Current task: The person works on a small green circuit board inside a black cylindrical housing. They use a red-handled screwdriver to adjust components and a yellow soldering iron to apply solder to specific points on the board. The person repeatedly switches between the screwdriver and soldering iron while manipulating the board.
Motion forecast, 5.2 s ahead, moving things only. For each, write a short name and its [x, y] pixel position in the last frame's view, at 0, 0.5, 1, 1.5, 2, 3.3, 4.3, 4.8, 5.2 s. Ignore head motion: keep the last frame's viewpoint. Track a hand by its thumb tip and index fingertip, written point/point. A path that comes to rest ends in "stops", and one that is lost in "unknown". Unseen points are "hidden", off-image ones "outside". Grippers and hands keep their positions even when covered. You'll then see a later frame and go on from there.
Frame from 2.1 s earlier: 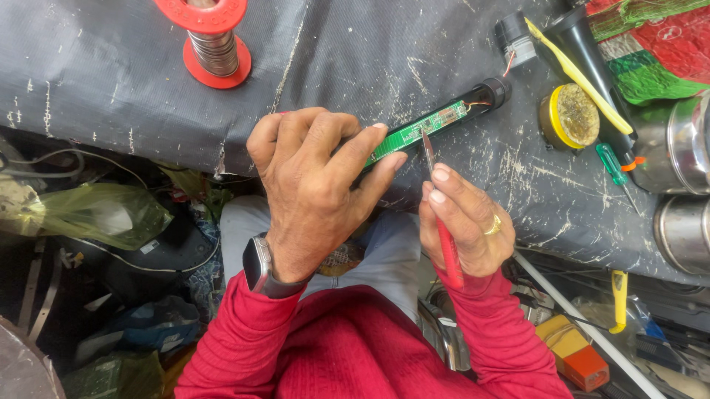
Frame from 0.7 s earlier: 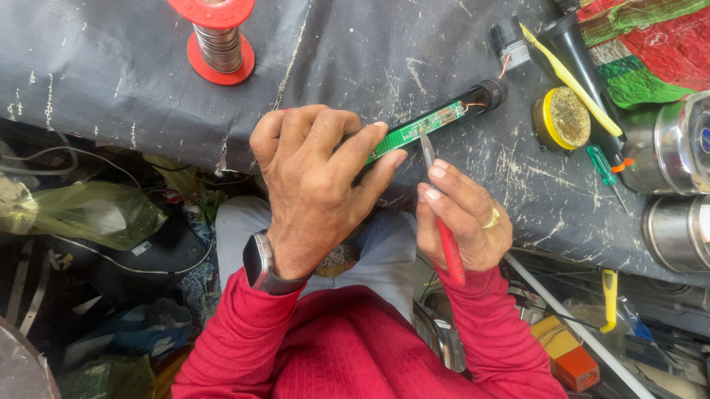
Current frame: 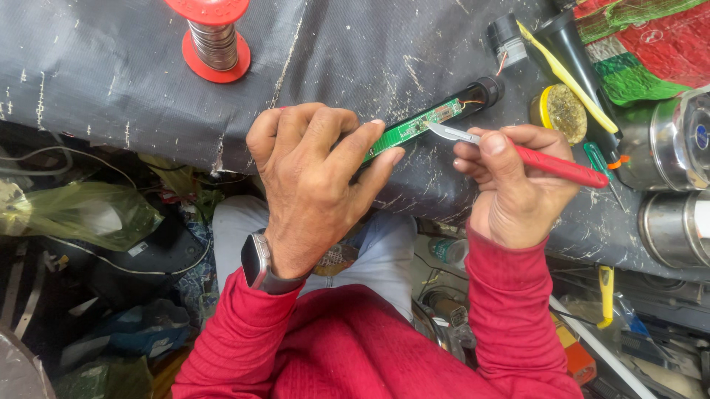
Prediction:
red-handled blade tool: [521, 155] [513, 157] [502, 178] [458, 212] [444, 218] [541, 158] [510, 138] stops
yellow soldering iron: [606, 288] [606, 288] [606, 288] [606, 288] [606, 288] hidden [617, 324] [639, 238] [574, 134]
black cylindrical housing with green circuit board: [424, 121] [421, 120] [421, 121] [420, 122] [422, 121] [435, 134] [420, 128] stops
right hand: [498, 136]/[514, 132] [487, 138]/[504, 136] [473, 157]/[505, 150] [432, 180]/[450, 181] [425, 187]/[425, 190] [534, 171]/[546, 149] [632, 324]/[614, 319] [650, 219]/[624, 222] [624, 106]/[607, 127]

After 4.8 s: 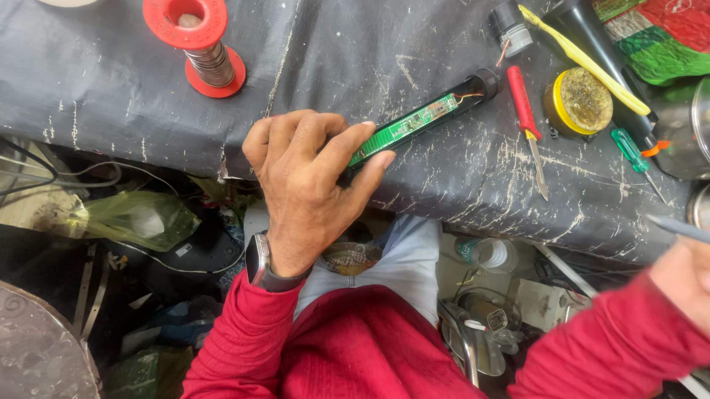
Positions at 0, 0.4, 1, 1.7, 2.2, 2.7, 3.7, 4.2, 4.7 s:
yellow soldering iron: [690, 231] [590, 116] [573, 113] [599, 114] [613, 120] [581, 129] [584, 134] [580, 140] [570, 136]
right hand: [700, 208]/[670, 213] [643, 83]/[629, 107] [614, 87]/[602, 105] [651, 97]/[621, 111] [644, 123]/[641, 128] [593, 128]/[604, 148] [606, 134]/[607, 136] [597, 143]/[602, 139] [584, 135]/[596, 121]

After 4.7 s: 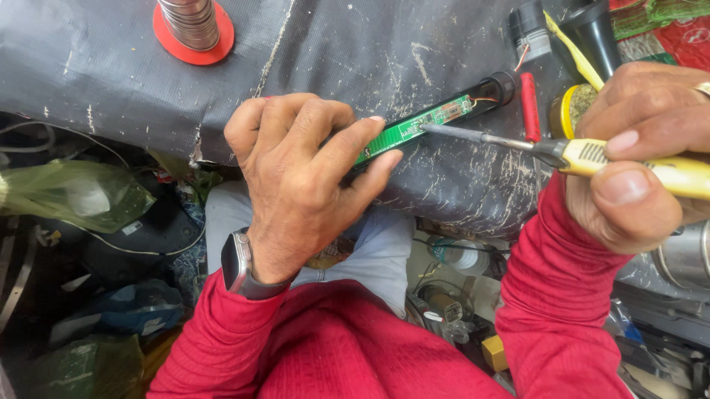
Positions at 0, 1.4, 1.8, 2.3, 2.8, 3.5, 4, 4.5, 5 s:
yellow soldering iron: [593, 158] [662, 170] [655, 172] [653, 176] [655, 177] [652, 180] [650, 183] [647, 182] [644, 182]
black cylindrical housing with green circuit board: [430, 119] [449, 118] stops
left hand: [387, 153]/[373, 127] [399, 152]/[390, 123] stops
right hand: [611, 160]/[622, 145] [600, 156]/[615, 131] [594, 159]/[609, 131] [594, 162]/[610, 134] [596, 166]/[611, 137] [592, 167]/[612, 136] [589, 170]/[609, 140] stops

